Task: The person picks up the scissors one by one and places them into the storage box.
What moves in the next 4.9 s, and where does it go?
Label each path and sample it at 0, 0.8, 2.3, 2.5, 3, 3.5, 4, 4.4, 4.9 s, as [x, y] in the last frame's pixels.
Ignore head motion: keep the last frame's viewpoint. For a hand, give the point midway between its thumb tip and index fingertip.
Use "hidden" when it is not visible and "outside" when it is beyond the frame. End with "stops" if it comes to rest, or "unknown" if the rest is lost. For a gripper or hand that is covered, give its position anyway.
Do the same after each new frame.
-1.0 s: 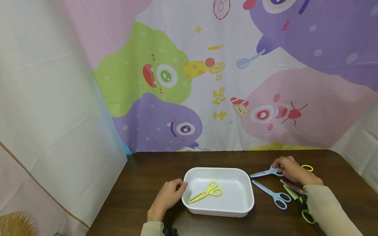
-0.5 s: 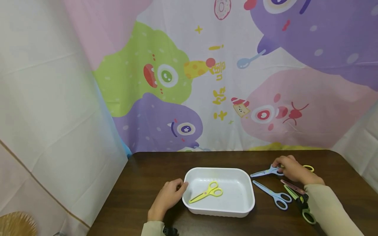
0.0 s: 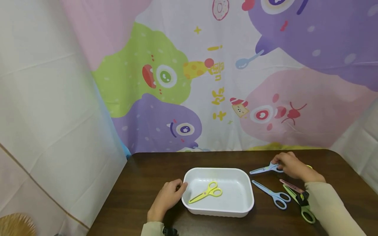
light blue scissors: [268, 168] [265, 165] [252, 165] [250, 165] [243, 165] [235, 167] [229, 170] [225, 170] [221, 171]
right hand: [269, 163] [266, 160] [255, 158] [251, 158] [245, 160] [239, 161] [233, 163] [229, 163] [225, 164]

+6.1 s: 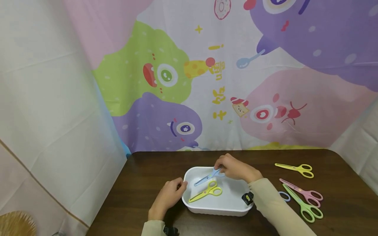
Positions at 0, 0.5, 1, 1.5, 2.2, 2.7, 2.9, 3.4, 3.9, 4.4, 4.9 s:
light blue scissors: [210, 176] [206, 180] [204, 186] [204, 189] [205, 192] [206, 194] [206, 194] [208, 195] stops
right hand: [215, 168] [211, 171] [209, 175] [209, 178] [209, 182] [210, 183] [210, 184] [209, 182] [208, 177] [211, 172] [219, 167]

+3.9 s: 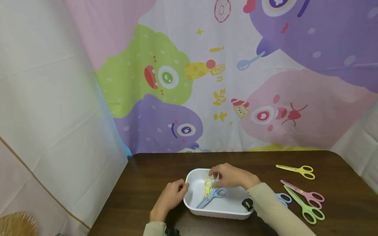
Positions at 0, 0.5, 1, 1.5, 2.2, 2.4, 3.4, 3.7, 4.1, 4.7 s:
right hand: [209, 178] [211, 173] [220, 168] [234, 167] [255, 168] [260, 169] [292, 170] [299, 172] [303, 175] [305, 182]

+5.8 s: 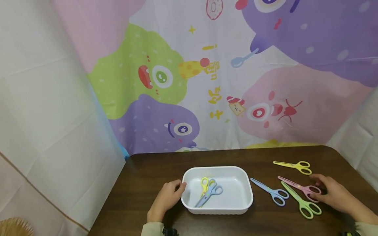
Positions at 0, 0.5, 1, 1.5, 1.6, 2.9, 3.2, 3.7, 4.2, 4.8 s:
pink scissors: [301, 187] [301, 183] [301, 182] [300, 181] [300, 181] [298, 175] [295, 172] [287, 169] [280, 162] [272, 159]
right hand: [302, 183] [302, 179] [301, 180] [300, 181] [300, 182] [299, 175] [295, 172] [287, 168] [281, 161] [274, 159]

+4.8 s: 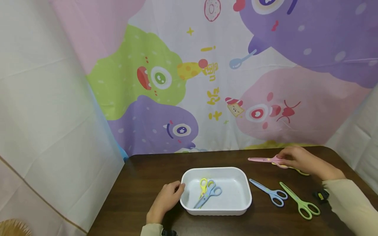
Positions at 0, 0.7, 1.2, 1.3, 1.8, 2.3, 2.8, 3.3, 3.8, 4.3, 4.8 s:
pink scissors: [271, 160] [263, 160] [251, 160] [249, 160] [241, 160] [234, 161] [231, 161] [230, 162] [229, 162] [227, 162] [225, 164]
right hand: [272, 160] [264, 159] [253, 159] [251, 158] [243, 158] [236, 158] [234, 159] [232, 159] [231, 158] stops

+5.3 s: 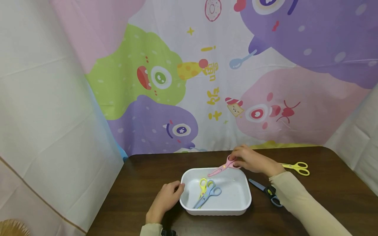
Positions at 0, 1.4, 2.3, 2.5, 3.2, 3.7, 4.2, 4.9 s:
pink scissors: [224, 167] [221, 172] [216, 175] [216, 176] [213, 178] [211, 179] [211, 180] [208, 181]
right hand: [227, 161] [223, 165] [218, 167] [218, 167] [216, 169] [214, 170] [213, 170] [211, 171]

